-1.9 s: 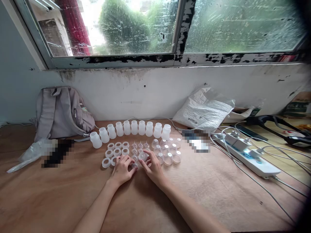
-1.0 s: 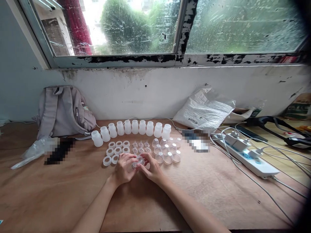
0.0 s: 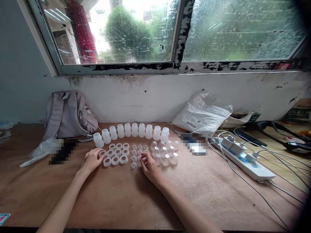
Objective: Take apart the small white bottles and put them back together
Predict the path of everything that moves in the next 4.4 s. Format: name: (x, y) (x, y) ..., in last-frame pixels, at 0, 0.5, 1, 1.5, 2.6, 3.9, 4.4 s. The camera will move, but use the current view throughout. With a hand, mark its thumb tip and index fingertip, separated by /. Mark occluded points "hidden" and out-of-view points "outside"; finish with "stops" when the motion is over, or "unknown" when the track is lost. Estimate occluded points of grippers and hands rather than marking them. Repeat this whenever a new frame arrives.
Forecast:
white plastic screw ring: (123, 160) (123, 160) (123, 160) (123, 160) (123, 160) (138, 159) (138, 158)
left hand: (104, 155)/(104, 151) (136, 159)/(140, 156) (135, 162)/(139, 157) (134, 161)/(138, 157) (122, 153)/(123, 153) (135, 157)/(139, 154) (134, 156)/(138, 152)
right hand: (142, 160)/(140, 156) (167, 148)/(165, 145) (186, 146)/(189, 143) (188, 144)/(189, 141) (146, 169)/(144, 170) (145, 163)/(140, 157) (142, 166)/(138, 160)

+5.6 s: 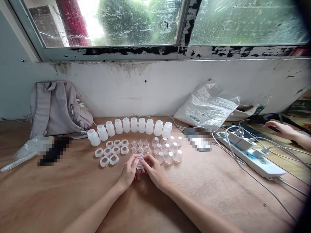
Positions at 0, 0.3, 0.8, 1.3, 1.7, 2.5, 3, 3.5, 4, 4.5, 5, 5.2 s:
left hand: (139, 159)/(143, 159) (140, 161)/(142, 162) (140, 162)/(142, 162) (140, 163)/(142, 157) (139, 162)/(141, 154) (139, 162)/(143, 156) (140, 164)/(142, 157) (139, 165)/(142, 157) (140, 166)/(144, 157) (141, 170)/(145, 158) (140, 168)/(145, 160) (138, 166)/(142, 161)

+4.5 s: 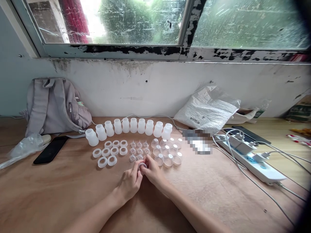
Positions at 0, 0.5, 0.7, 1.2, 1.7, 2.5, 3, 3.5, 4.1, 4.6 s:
white plastic screw ring: (143, 167) (143, 167) (140, 166) (139, 166) (134, 161) (134, 165) (135, 162) (135, 161) (144, 154) (146, 155)
clear silicone bottle nipple: (143, 167) (143, 167) (140, 166) (139, 165) (139, 161) (138, 165) (140, 164) (140, 163) (149, 155) (152, 155)
small white bottle body: (92, 137) (92, 137) (92, 137) (92, 137) (92, 137) (92, 137) (92, 137) (92, 137) (117, 146) (132, 159)
left hand: (140, 172)/(145, 160) (139, 170)/(144, 162) (137, 168)/(141, 162) (137, 166)/(140, 163) (135, 157)/(138, 160) (135, 158)/(136, 165) (130, 159)/(131, 154) (97, 141)/(87, 137) (116, 152)/(112, 142) (129, 165)/(130, 154)
right hand: (143, 166)/(145, 166) (143, 165)/(146, 166) (143, 166)/(143, 166) (142, 166)/(143, 167) (142, 161)/(141, 162) (140, 165)/(141, 171) (143, 167)/(143, 171) (142, 165)/(143, 169) (151, 158)/(149, 157) (155, 157)/(153, 153)

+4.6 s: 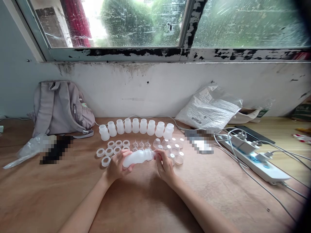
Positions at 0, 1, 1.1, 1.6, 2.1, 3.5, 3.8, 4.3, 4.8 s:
white plastic screw ring: (148, 155) (149, 162) (149, 159) (152, 154) (157, 160) (149, 155) (151, 156) (156, 167) (155, 172)
small white bottle body: (135, 158) (135, 164) (136, 162) (141, 163) (147, 169) (139, 162) (140, 163) (143, 171) (143, 176)
clear plastic bottle cap: hidden hidden hidden hidden hidden (160, 150) (157, 153) (160, 166) (159, 171)
left hand: (132, 164)/(132, 154) (132, 166)/(134, 158) (132, 165)/(134, 157) (143, 166)/(144, 163) (151, 177)/(150, 169) (139, 163)/(138, 157) (140, 164)/(139, 159) (144, 175)/(144, 167) (140, 176)/(143, 170)
right hand: (157, 156)/(155, 153) (154, 153)/(160, 165) (154, 153)/(159, 164) (153, 157)/(150, 153) (154, 158)/(152, 157) (166, 146)/(164, 147) (161, 149)/(159, 151) (159, 153)/(152, 160) (155, 160)/(149, 165)

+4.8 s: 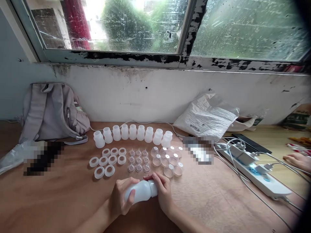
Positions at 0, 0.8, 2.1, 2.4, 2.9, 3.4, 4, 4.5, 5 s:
white plastic screw ring: (153, 188) (72, 138) (87, 142) stops
small white bottle body: (139, 192) (85, 145) (90, 149) stops
clear plastic bottle cap: (157, 188) (65, 136) (85, 138) stops
white plastic screw ring: (109, 171) (109, 171) (109, 172) (112, 172) (119, 172) (139, 178) (138, 178) (139, 180) (140, 180)
clear silicone bottle nipple: (146, 168) (146, 168) (146, 168) (147, 169) (146, 169) (144, 176) (143, 177) stops
left hand: (135, 193)/(140, 185) (90, 147)/(90, 143) (112, 159)/(110, 159) (115, 163)/(115, 161) (123, 175)/(124, 165) (140, 184)/(138, 173) (140, 185)/(137, 170) (141, 186)/(140, 174) (141, 187)/(142, 175)
right hand: (153, 173)/(146, 179) (148, 170)/(143, 173) (147, 172)/(145, 170) (149, 172)/(148, 162) (149, 174)/(145, 171) (145, 178)/(142, 172) (146, 178)/(141, 174) (144, 179)/(139, 179) (144, 179)/(143, 175)

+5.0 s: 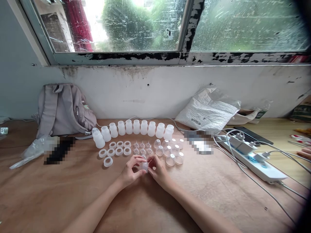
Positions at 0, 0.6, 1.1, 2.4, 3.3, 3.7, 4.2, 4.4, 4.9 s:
white plastic screw ring: (145, 167) (146, 165) (143, 164) (143, 169) (143, 168) (143, 166) (142, 166) (141, 166) (139, 166)
left hand: (146, 172)/(146, 163) (144, 168)/(146, 162) (141, 166)/(141, 165) (141, 165)/(141, 167) (142, 167)/(139, 168) (141, 166)/(141, 165) (139, 166)/(139, 165) (140, 166)/(139, 164) (137, 162)/(140, 163)
right hand: (148, 166)/(147, 163) (146, 163)/(150, 165) (146, 166)/(146, 163) (144, 164)/(144, 168) (143, 165)/(143, 168) (145, 165)/(144, 166) (143, 165)/(142, 166) (143, 165)/(142, 166) (144, 161)/(144, 169)

